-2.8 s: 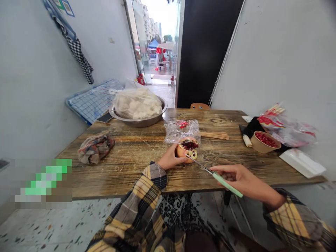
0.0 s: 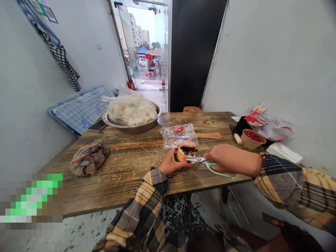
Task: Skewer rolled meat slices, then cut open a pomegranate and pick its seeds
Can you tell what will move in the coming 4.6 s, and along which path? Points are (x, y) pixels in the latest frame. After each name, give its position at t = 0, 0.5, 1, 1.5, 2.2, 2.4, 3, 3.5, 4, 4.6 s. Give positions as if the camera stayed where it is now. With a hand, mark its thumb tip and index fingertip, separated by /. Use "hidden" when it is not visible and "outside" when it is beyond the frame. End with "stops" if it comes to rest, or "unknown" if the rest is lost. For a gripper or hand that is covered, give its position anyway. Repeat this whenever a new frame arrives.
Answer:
green-handled scissors: (208, 163) (206, 157) (225, 154) (214, 151) (217, 146) stops
left hand: (190, 166)/(184, 146) (191, 164)/(182, 148) (188, 159)/(181, 145) (187, 156)/(178, 146) (186, 155)/(179, 145) (186, 155)/(181, 145) (181, 156)/(178, 146) (184, 159)/(181, 144) (183, 159)/(179, 144) (182, 156)/(178, 144)
right hand: (213, 165)/(212, 164) (209, 162)/(208, 157) (224, 160)/(220, 153) (220, 156)/(216, 150) (192, 160)/(191, 142) (183, 162)/(186, 141) (182, 162)/(184, 146) stops

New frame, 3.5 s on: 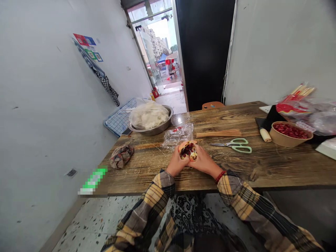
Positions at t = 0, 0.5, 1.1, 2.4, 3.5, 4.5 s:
pomegranate (half with white membrane): (188, 151) (189, 151) (189, 151) (190, 147) (196, 148) (199, 146)
left hand: (189, 158)/(186, 143) (188, 158)/(185, 143) (187, 155)/(184, 143) (181, 151)/(181, 140) stops
right hand: (186, 162)/(189, 146) (187, 163)/(191, 145) (187, 162)/(191, 146) (189, 155)/(188, 142) (195, 153)/(191, 141) (200, 149)/(195, 140)

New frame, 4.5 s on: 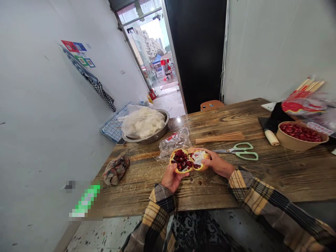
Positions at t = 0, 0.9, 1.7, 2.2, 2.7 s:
pomegranate half with exposed red seeds: (181, 161) (179, 170) (159, 198) (161, 200) (157, 202)
left hand: (179, 163)/(182, 157) (177, 174)/(179, 164) (146, 199)/(156, 190) (149, 200)/(158, 188) (147, 202)/(155, 191)
right hand: (201, 163)/(194, 150) (195, 165)/(199, 148) (208, 190)/(203, 188) (174, 194)/(168, 193) (180, 166)/(180, 167)

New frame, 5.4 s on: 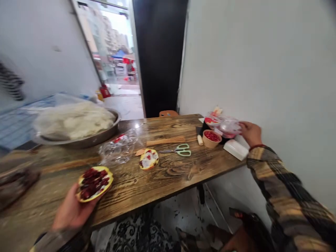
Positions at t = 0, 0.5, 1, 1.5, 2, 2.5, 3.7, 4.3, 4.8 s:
pomegranate half with exposed red seeds: (94, 183) (96, 182) (97, 181) (75, 226) outside (88, 243) (85, 190) (85, 191) (85, 193)
small clear plastic lid: hidden hidden (250, 132) (133, 181) (90, 200) (87, 198) hidden hidden hidden

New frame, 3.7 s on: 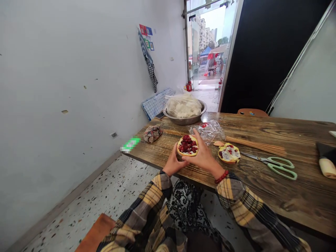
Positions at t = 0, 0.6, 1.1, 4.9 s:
right hand: (184, 157)/(194, 129) (181, 161)/(187, 131) (195, 162)/(203, 136) (142, 230)/(145, 230)

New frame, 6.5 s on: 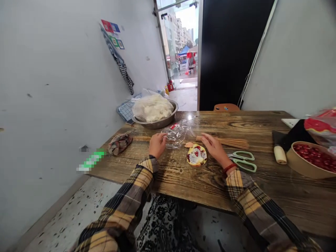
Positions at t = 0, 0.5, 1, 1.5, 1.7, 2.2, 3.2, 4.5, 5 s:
pomegranate (half with white membrane): (197, 155) (197, 155) (196, 156) (185, 151) (184, 152) (184, 150) (184, 154) (168, 142) (169, 141)
clear plastic bag with red print: (176, 134) (172, 131) (170, 129) (170, 129) (170, 129) (170, 129) (170, 129) (173, 128) (170, 131)
left hand: (165, 137)/(167, 135) (168, 138)/(167, 137) (184, 157)/(186, 146) (174, 139)/(188, 144) (176, 141)/(186, 144) (176, 142)/(185, 143) (176, 143)/(187, 147) (161, 134)/(173, 136) (162, 134)/(173, 138)
right hand: (202, 139)/(200, 135) (200, 147)/(197, 141) (196, 147)/(194, 149) (188, 142)/(185, 140) (188, 139)/(186, 138) (186, 148)/(182, 144) (189, 143)/(189, 143) (179, 145)/(180, 148) (176, 144)/(175, 146)

